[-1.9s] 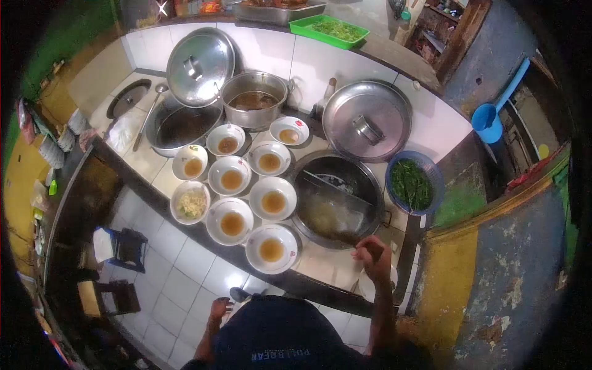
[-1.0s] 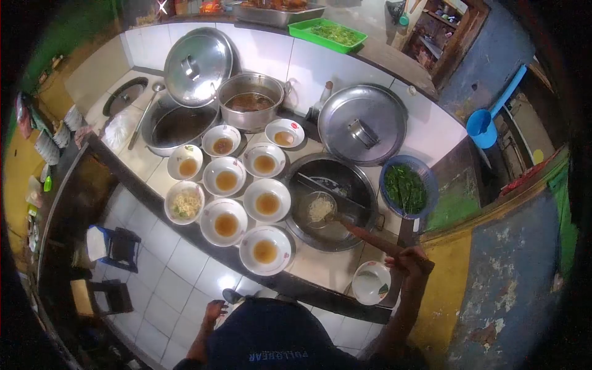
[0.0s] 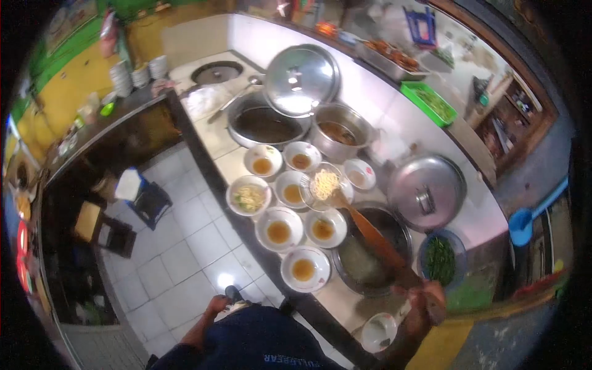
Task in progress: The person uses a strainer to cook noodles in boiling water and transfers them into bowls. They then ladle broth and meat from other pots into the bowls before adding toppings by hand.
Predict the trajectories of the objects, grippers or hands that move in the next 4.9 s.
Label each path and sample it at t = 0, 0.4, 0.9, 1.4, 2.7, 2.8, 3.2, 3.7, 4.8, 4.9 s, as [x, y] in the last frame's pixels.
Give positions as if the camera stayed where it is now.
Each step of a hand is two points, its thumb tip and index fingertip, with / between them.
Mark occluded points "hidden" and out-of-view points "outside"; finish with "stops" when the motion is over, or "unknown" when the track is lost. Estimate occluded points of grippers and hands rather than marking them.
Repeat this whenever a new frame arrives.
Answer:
wire strainer with long wooden handle: [366, 229] [266, 228] [266, 211] [275, 201] [250, 219] [253, 217] [253, 236] [257, 235] [291, 203] [295, 202]
clump of cooked yellow noodles: [324, 184] [250, 193] stops
left hand: [231, 299]/[231, 302] [226, 305]/[228, 304] [228, 304]/[230, 304] [230, 303]/[229, 306] [230, 303]/[231, 304] [229, 302]/[231, 304] [228, 296]/[228, 296] [222, 254]/[224, 254] [258, 192]/[253, 190] [255, 193]/[250, 191]
right hand: [418, 295]/[416, 287] [298, 296]/[293, 290] [304, 297]/[302, 296] [314, 298]/[314, 297] [297, 312]/[295, 311] [293, 311]/[295, 311] [290, 319]/[286, 303] [289, 317]/[290, 312] [333, 292]/[332, 291] [335, 291]/[335, 290]

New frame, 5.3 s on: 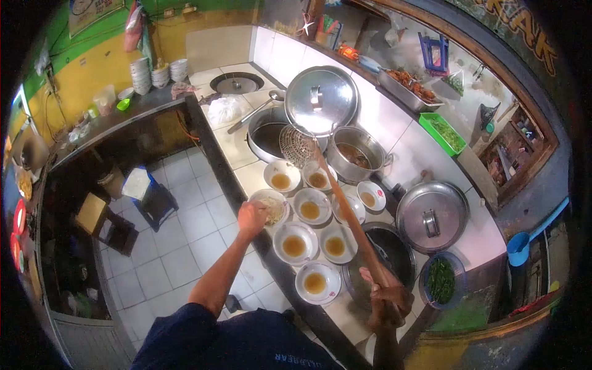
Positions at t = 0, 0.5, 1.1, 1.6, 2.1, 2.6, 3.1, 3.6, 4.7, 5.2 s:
wire strainer with long wooden handle: [344, 208] [426, 238] [381, 271] [381, 282] [391, 289] [394, 283] [384, 285] [374, 286] [391, 296] [400, 296]
left hand: [269, 211]/[265, 209] [255, 216]/[253, 214] [234, 312]/[234, 308] [241, 309]/[240, 308] [241, 308]/[240, 308] [236, 305]/[235, 306] [227, 308]/[228, 308] [236, 302]/[235, 302] [241, 301]/[241, 303] [241, 303]/[241, 304]
right hand: [377, 290]/[378, 288] [476, 298]/[476, 294] [387, 283]/[387, 278] [382, 290]/[383, 286] [392, 298]/[393, 295] [403, 277]/[407, 278] [401, 277]/[398, 280] [390, 290]/[388, 290] [403, 310]/[402, 309] [418, 316]/[417, 314]

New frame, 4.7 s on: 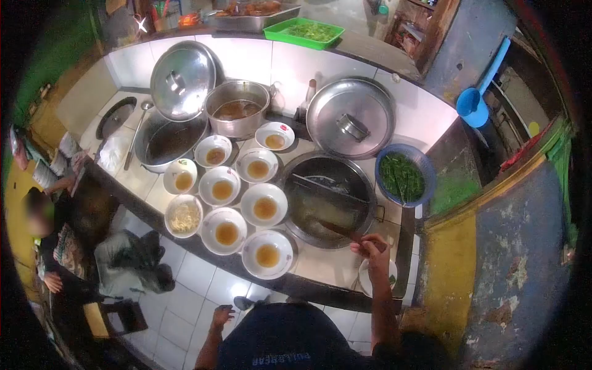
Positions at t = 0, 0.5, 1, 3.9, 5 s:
wire strainer with long wooden handle: [342, 232] [350, 230] [361, 214] hidden hidden
right hand: [366, 241]/[364, 240] [385, 241]/[383, 239] [429, 250]/[427, 250] unknown

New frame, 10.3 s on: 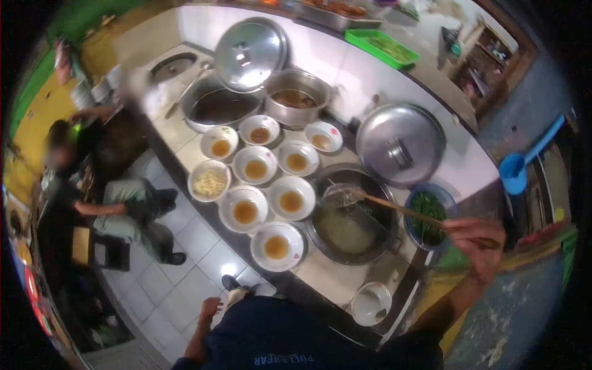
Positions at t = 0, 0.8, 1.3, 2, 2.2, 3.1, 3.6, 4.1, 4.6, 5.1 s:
wire strainer with long wooden handle: [398, 207] [353, 228] [369, 237] [372, 227] [357, 231] [372, 246] [377, 244] [394, 252] [223, 207] [164, 230]
left hand: [217, 299]/[220, 299] [222, 308]/[223, 308] [221, 309]/[224, 310] [226, 319]/[223, 312] [222, 308]/[222, 306] [222, 299]/[224, 299] [223, 300]/[225, 300] [222, 295]/[223, 295] [202, 300]/[205, 300] [192, 302]/[196, 303]
right hand: [458, 237]/[458, 231] [343, 232]/[345, 229] [370, 244]/[370, 240] [381, 213]/[380, 217] [375, 217]/[373, 220] [394, 263]/[392, 258] [403, 262]/[401, 259] [427, 289]/[425, 286] [261, 315]/[260, 307] [201, 311]/[193, 309]

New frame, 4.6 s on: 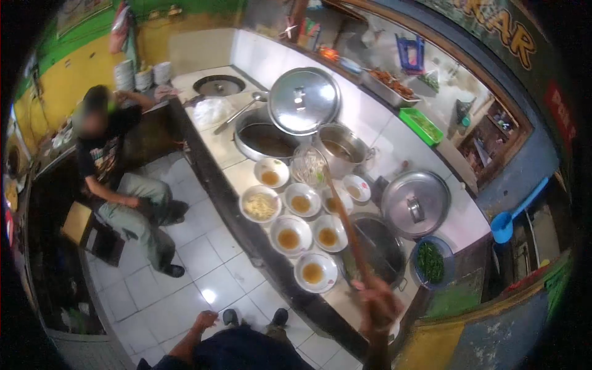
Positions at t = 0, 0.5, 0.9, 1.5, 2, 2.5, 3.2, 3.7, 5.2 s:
wire strainer with long wooden handle: [344, 220] [262, 235] [329, 263] [409, 364] [398, 336] [378, 313] [372, 293] [398, 246] [398, 246]
left hand: [217, 315]/[218, 316] [203, 316]/[205, 317] [205, 308]/[209, 308] [211, 304]/[215, 308] [206, 309]/[210, 313] [207, 314]/[210, 314] [201, 310]/[204, 309] [184, 282]/[187, 283] [192, 256]/[194, 259]
right hand: [363, 299]/[362, 294] [285, 312]/[282, 308] [355, 322]/[353, 321] outside [356, 364]/[363, 358] [333, 320]/[337, 316] [343, 296]/[346, 290] [386, 183]/[393, 178] [346, 142]/[344, 144]

